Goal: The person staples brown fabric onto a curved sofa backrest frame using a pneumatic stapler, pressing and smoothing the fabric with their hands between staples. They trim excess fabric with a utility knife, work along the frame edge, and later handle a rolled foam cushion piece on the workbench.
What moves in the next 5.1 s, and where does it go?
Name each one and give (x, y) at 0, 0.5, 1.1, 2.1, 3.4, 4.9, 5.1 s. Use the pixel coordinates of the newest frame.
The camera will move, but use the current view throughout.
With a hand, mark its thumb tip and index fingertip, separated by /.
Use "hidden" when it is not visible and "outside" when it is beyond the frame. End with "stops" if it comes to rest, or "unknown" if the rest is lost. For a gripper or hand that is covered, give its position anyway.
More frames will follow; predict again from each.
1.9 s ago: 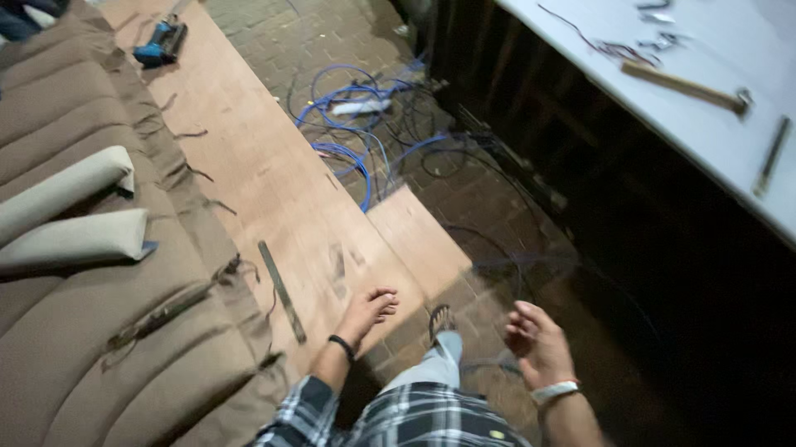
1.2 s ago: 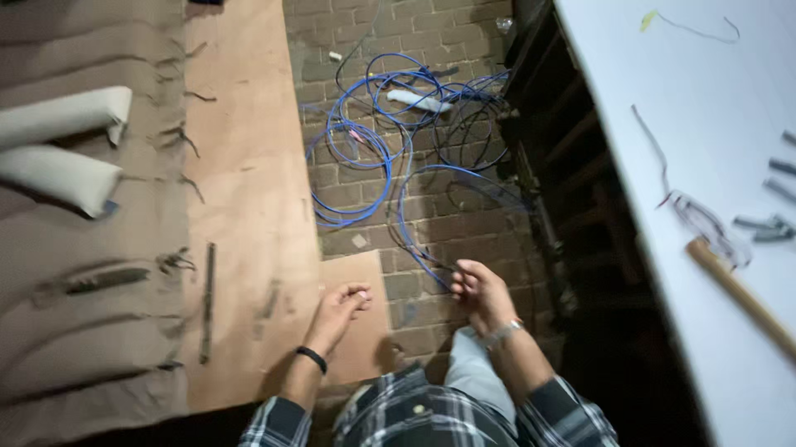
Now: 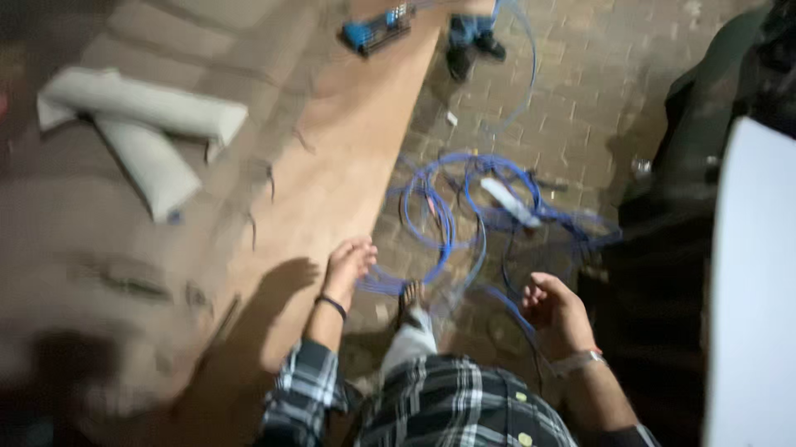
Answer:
left hand: (367, 249)/(372, 243) (383, 195)/(388, 191) (454, 135)/(458, 137) (611, 20)/(616, 24) outside outside outside
right hand: (541, 279)/(537, 282) (504, 170)/(502, 175) (598, 106)/(591, 108) (713, 64)/(704, 68) outside outside outside

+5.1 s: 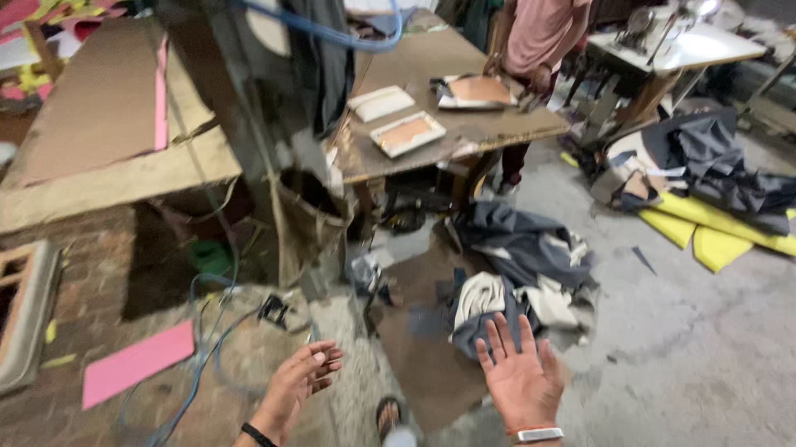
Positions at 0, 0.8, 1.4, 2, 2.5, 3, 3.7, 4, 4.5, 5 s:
pincers with dark blue handles: hidden (536, 102) (536, 102) (536, 102) (537, 124) (523, 138) (485, 179) (506, 175) (513, 159) (516, 163)
left hand: (318, 355)/(332, 345) (392, 210)/(398, 212) (440, 160)/(444, 162) (497, 155)/(499, 158) (528, 168)/(522, 156) (512, 186)/(510, 187) (431, 171)/(431, 179) (392, 161)/(404, 168) (383, 143)/(404, 144) (387, 141)/(405, 143)
right hand: (548, 341)/(521, 316) (545, 235)/(535, 232) (554, 172)/(547, 173) (570, 155)/(564, 155) (557, 199)/(550, 199) (548, 188)/(550, 193) (488, 211)/(496, 213) (504, 212)/(504, 218) (510, 192)/(508, 199) (508, 194)/(507, 198)

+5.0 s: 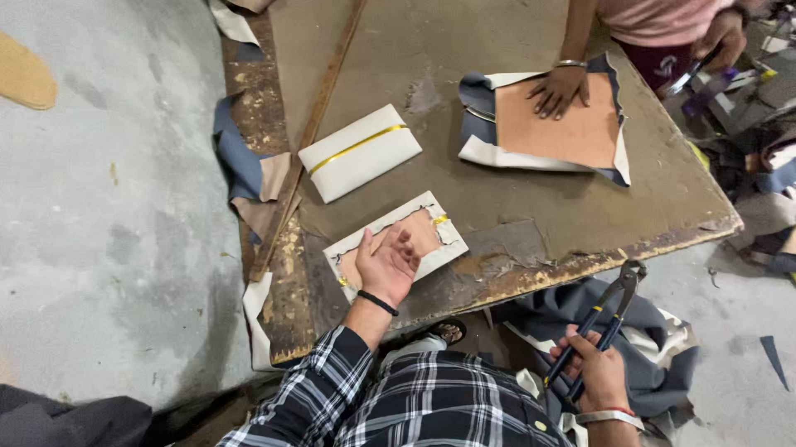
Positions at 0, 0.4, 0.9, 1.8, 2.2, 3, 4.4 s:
pincers with dark blue handles: (601, 325) (582, 331) (570, 340) (563, 363) (548, 275) (531, 233) hidden
black-handled staple remover: (692, 73) (692, 73) (692, 73) (506, 231) (475, 234) (541, 440) outside
left hand: (367, 229)/(401, 222) (374, 232)/(400, 226) (416, 248)/(429, 247) (493, 262)/(495, 260) (448, 262)/(450, 258) (501, 389)/(506, 395) outside
right hand: (574, 333)/(570, 332) (560, 340)/(555, 332) (555, 349)/(551, 337) (542, 383)/(540, 384) (515, 300)/(521, 299) (501, 433)/(525, 427) outside

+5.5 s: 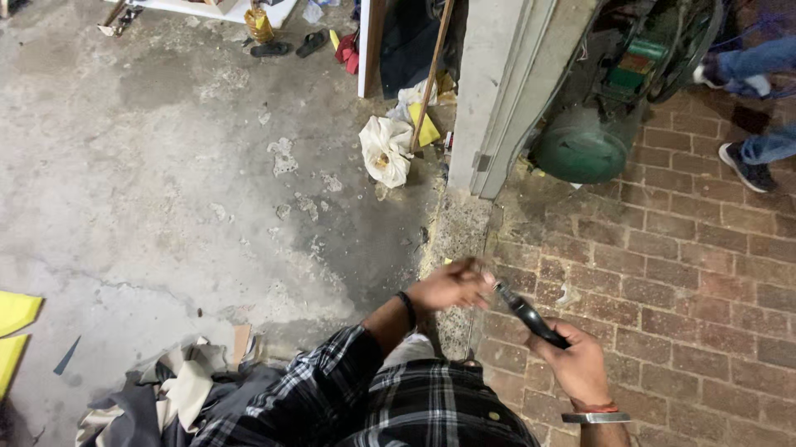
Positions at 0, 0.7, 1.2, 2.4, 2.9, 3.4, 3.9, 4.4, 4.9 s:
black-handled staple remover: (531, 317) (546, 257) (548, 252) (547, 251) (557, 260) (571, 264) (678, 237) (772, 230) outside
left hand: (483, 274)/(490, 264) (339, 197)/(339, 182) (337, 196)/(337, 177) (376, 196)/(380, 183) (399, 201)/(406, 189) (413, 206)/(420, 196) (540, 152)/(549, 154) (672, 138)/(685, 147) (763, 72)/(771, 77)
right hand: (531, 340)/(535, 330) (540, 280)/(537, 277) (542, 275)/(539, 268) (541, 273)/(538, 268) (551, 281)/(550, 281) (566, 282)/(564, 285) (663, 250)/(654, 258) (752, 235)/(741, 243) outside

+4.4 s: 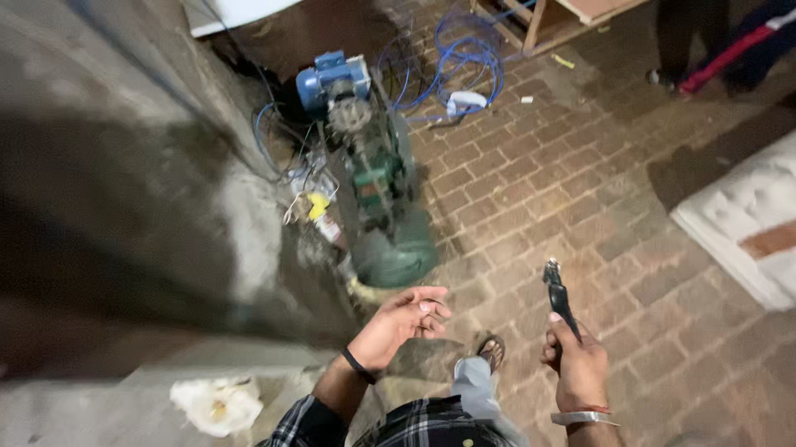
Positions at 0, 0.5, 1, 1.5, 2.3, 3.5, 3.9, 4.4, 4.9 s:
black-handled staple remover: (561, 303) (565, 145) (575, 69) (537, 5) outside outside outside outside outside
left hand: (424, 306)/(442, 295) (450, 171)/(459, 165) (475, 43)/(482, 46) outside outside outside outside outside outside
right hand: (553, 319)/(553, 329) (569, 153)/(567, 161) (578, 75)/(574, 83) (540, 4)/(533, 13) outside outside outside outside outside

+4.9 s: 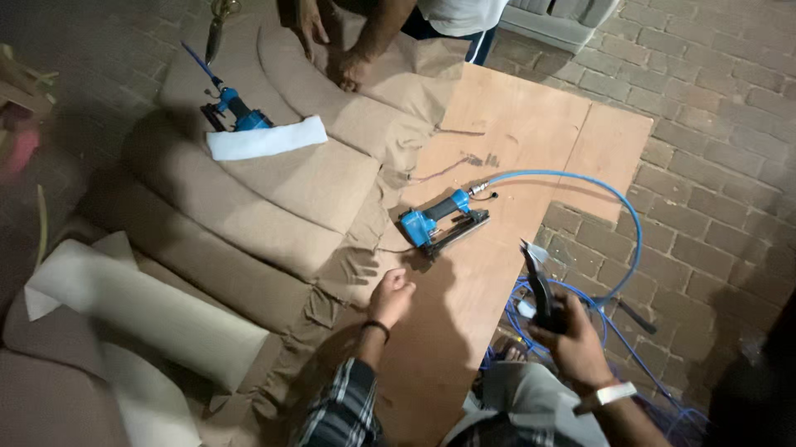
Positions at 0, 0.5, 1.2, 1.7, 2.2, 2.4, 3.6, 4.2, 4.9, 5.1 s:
blue pneumatic stapler: (440, 225) (434, 226) (424, 208) (439, 197) stops
black-handled staple remover: (540, 291) (579, 306) (595, 276) (510, 228) (474, 175) (468, 174) (454, 167) (454, 165) (453, 167) (459, 171)
left hand: (413, 283)/(402, 270) (404, 247)/(387, 219) (387, 217)/(389, 193) (407, 157)/(408, 147) (433, 152)/(443, 130) (433, 153)/(445, 134) (419, 152)/(431, 125) stops
right hand: (533, 330)/(547, 300) (576, 342)/(585, 320) (568, 302)/(578, 286) (508, 249)/(508, 247) (473, 186)/(483, 181) (466, 180)/(475, 175) (458, 173)/(459, 172) (459, 170)/(463, 167) (470, 177)/(465, 168) (463, 181)/(460, 166)

